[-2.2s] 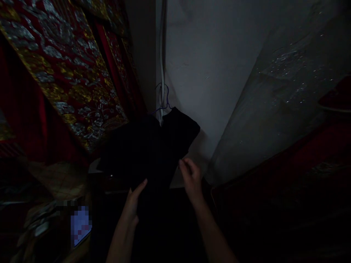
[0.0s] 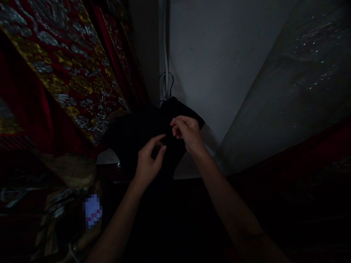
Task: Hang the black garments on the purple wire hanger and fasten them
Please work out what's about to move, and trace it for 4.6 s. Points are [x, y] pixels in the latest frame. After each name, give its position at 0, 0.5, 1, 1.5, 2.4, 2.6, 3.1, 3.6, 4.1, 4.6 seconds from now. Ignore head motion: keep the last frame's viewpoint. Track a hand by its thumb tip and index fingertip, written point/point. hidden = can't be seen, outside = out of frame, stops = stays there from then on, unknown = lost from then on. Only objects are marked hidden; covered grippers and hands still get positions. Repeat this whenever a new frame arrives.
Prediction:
black short-sleeved garment: [156, 150] [158, 150] [160, 168] [174, 183] [149, 193] [149, 193] [154, 163] [163, 168] [165, 168] [158, 176]
purple wire hanger: [167, 99] [167, 99] [167, 99] [167, 99] [167, 99] [167, 99] [167, 99] [175, 110] [180, 109] [177, 110]
left hand: [165, 146]/[166, 135] [149, 113]/[149, 114] unknown
right hand: [173, 118]/[171, 125] [168, 133]/[168, 139] [182, 162]/[181, 167] [171, 175]/[168, 162] [166, 155]/[163, 147] [153, 168]/[150, 162] [176, 123]/[177, 119] [190, 134]/[186, 133] [191, 133]/[193, 136] [185, 140]/[186, 142]

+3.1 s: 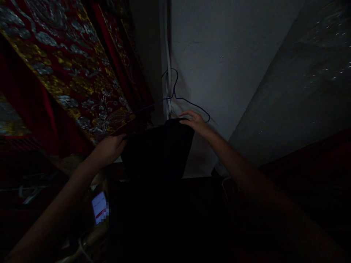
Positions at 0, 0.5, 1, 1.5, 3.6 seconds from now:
black short-sleeved garment: [158, 164] [167, 170] [170, 170] [162, 177] [174, 153]
purple wire hanger: [173, 107] [179, 110] [185, 108] [181, 109] [175, 104]
left hand: [127, 141]/[130, 143] [129, 126]/[135, 123] [127, 138]/[130, 134] [139, 111]/[147, 110] [134, 122]/[135, 120]
right hand: [180, 123]/[181, 118] [195, 134]/[191, 133] [196, 133]/[198, 136] [190, 140]/[191, 143] [232, 123]/[209, 124]

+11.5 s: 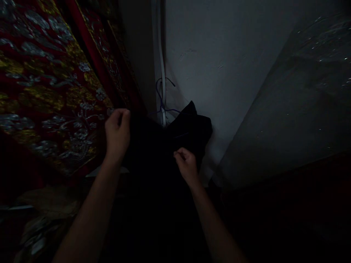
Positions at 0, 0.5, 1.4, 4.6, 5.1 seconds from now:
black short-sleeved garment: [160, 164] [169, 171] [178, 190] [160, 170] [163, 168]
purple wire hanger: [163, 115] [163, 115] [163, 115] [181, 113] [165, 116]
left hand: [128, 113]/[131, 116] [143, 167]/[144, 167] [168, 186]/[171, 183] [129, 144]/[146, 148] [144, 184]/[143, 179]
right hand: [175, 152]/[176, 157] [170, 184]/[171, 192] [197, 140]/[190, 132] [198, 148]/[200, 127] [193, 156]/[196, 139]

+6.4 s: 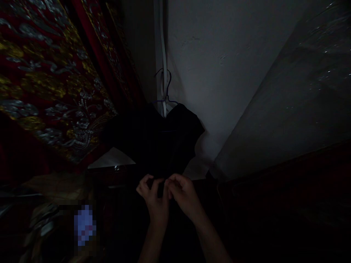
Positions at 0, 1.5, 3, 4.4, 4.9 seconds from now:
black short-sleeved garment: [159, 157] [153, 162] [166, 178] [177, 162] [176, 160]
left hand: [164, 183]/[163, 180] [115, 149]/[120, 144] [129, 167]/[136, 168] [140, 113]/[139, 108] [132, 122]/[138, 117]
right hand: [165, 180]/[167, 188] [166, 167]/[168, 172] [187, 132]/[191, 138] unknown

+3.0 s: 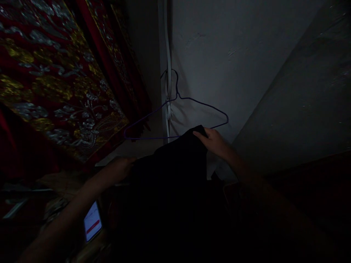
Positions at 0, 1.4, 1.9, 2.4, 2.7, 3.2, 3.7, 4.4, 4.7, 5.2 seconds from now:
black short-sleeved garment: [170, 179] [181, 164] [180, 162] [181, 175] [170, 184] [168, 164] [170, 159] [164, 158] [167, 162] [167, 162]
purple wire hanger: [178, 110] [173, 108] [174, 107] [155, 121] [154, 158] [157, 114] [168, 109] stops
left hand: [133, 167]/[140, 168] [144, 113]/[143, 109] [136, 122]/[142, 118] [159, 126]/[163, 121] [143, 193]/[156, 185] [117, 138]/[110, 128] [165, 172]/[165, 167] [172, 191]/[172, 180] [147, 184]/[141, 170] [165, 185]/[151, 169]

